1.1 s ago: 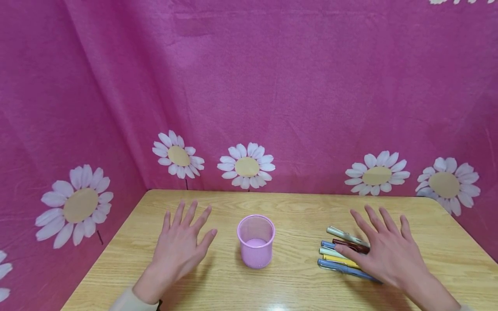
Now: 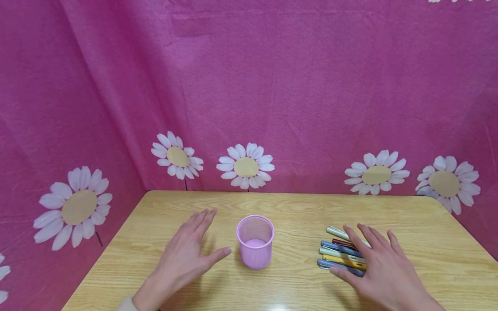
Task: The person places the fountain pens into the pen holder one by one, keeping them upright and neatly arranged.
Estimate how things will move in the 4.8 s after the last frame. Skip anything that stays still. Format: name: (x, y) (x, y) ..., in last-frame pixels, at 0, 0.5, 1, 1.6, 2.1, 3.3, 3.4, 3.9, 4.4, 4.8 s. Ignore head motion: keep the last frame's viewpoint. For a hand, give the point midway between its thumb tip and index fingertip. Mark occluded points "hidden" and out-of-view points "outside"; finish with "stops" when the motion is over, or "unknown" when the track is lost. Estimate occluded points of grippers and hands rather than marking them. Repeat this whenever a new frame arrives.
blue fountain pen: (348, 270) (348, 270) (348, 270) (348, 270) (349, 271) (346, 275) (345, 275) (343, 277) stops
left hand: (228, 225) (235, 224) (242, 224) (246, 224) (251, 225) (252, 227) stops
right hand: (336, 243) (337, 255) (336, 262) (341, 267) (342, 266) (335, 269) (335, 270) (331, 271) (329, 270) (327, 271)

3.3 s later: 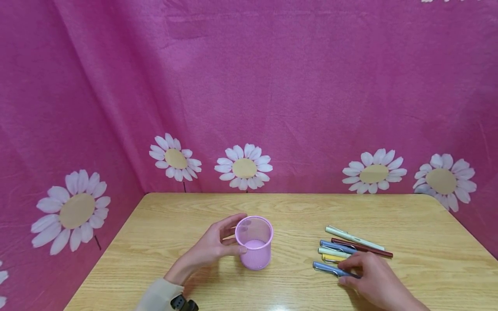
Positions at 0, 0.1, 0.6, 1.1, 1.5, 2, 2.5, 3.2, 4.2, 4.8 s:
blue fountain pen: (345, 274) (344, 274) (342, 276) (340, 277) (339, 276) (338, 278) (337, 279) (336, 277) (328, 265) (321, 255)
right hand: (334, 269) (334, 269) (330, 270) (328, 269) (326, 270) (325, 271) (323, 274) (321, 273) (319, 258) (313, 247)

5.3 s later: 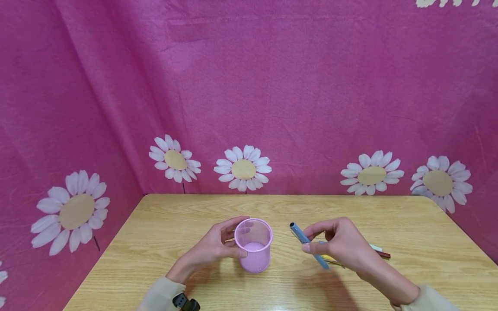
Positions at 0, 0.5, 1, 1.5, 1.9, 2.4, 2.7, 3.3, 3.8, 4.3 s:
blue fountain pen: (310, 246) (300, 237) (287, 227) (276, 218) (269, 212) (262, 212) (259, 215) (256, 219) (255, 223) (255, 227)
right hand: (303, 238) (293, 230) (282, 220) (274, 211) (269, 206) (262, 206) (259, 208) (257, 212) (255, 216) (256, 220)

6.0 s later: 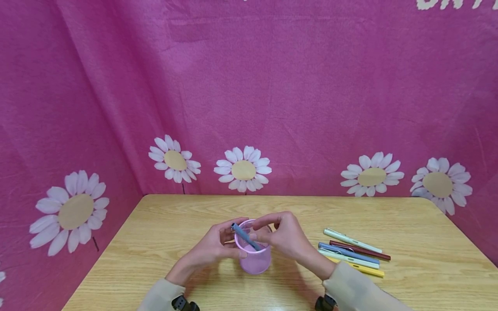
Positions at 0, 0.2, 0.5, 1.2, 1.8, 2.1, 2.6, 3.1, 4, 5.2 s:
yellow fountain pen: (353, 266) (353, 266) (353, 266) (353, 266) (353, 266) (353, 266) (353, 266) (349, 266) (341, 274) (332, 277)
right hand: (254, 229) (258, 228) (274, 234) (309, 247) (331, 253) (336, 255) (340, 261) (339, 263) (333, 270) (322, 275)

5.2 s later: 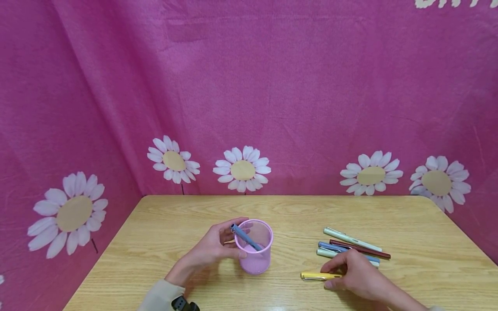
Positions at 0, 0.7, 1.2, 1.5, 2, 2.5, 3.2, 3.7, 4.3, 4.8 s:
yellow fountain pen: (333, 276) (333, 276) (332, 276) (332, 275) (330, 265) (330, 262) (323, 257) (317, 253) (318, 249) (316, 248)
right hand: (322, 275) (320, 276) (318, 278) (317, 276) (316, 264) (315, 259) (311, 253) (306, 248) (306, 242) (304, 239)

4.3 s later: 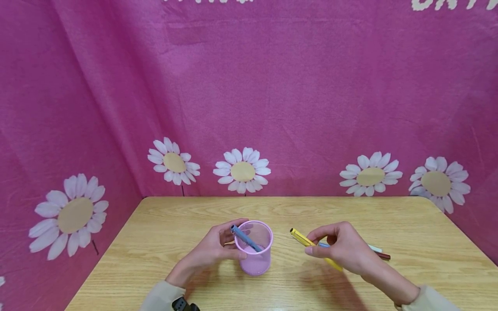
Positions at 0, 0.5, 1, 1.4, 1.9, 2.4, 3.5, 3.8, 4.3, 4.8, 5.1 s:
yellow fountain pen: (316, 249) (314, 247) (309, 246) (305, 243) (296, 238) (285, 231) (258, 223) (255, 222) (252, 225) (251, 229) (251, 232)
right hand: (306, 242) (304, 240) (300, 238) (297, 234) (290, 228) (280, 223) (256, 216) (254, 215) (251, 217) (251, 220) (250, 223)

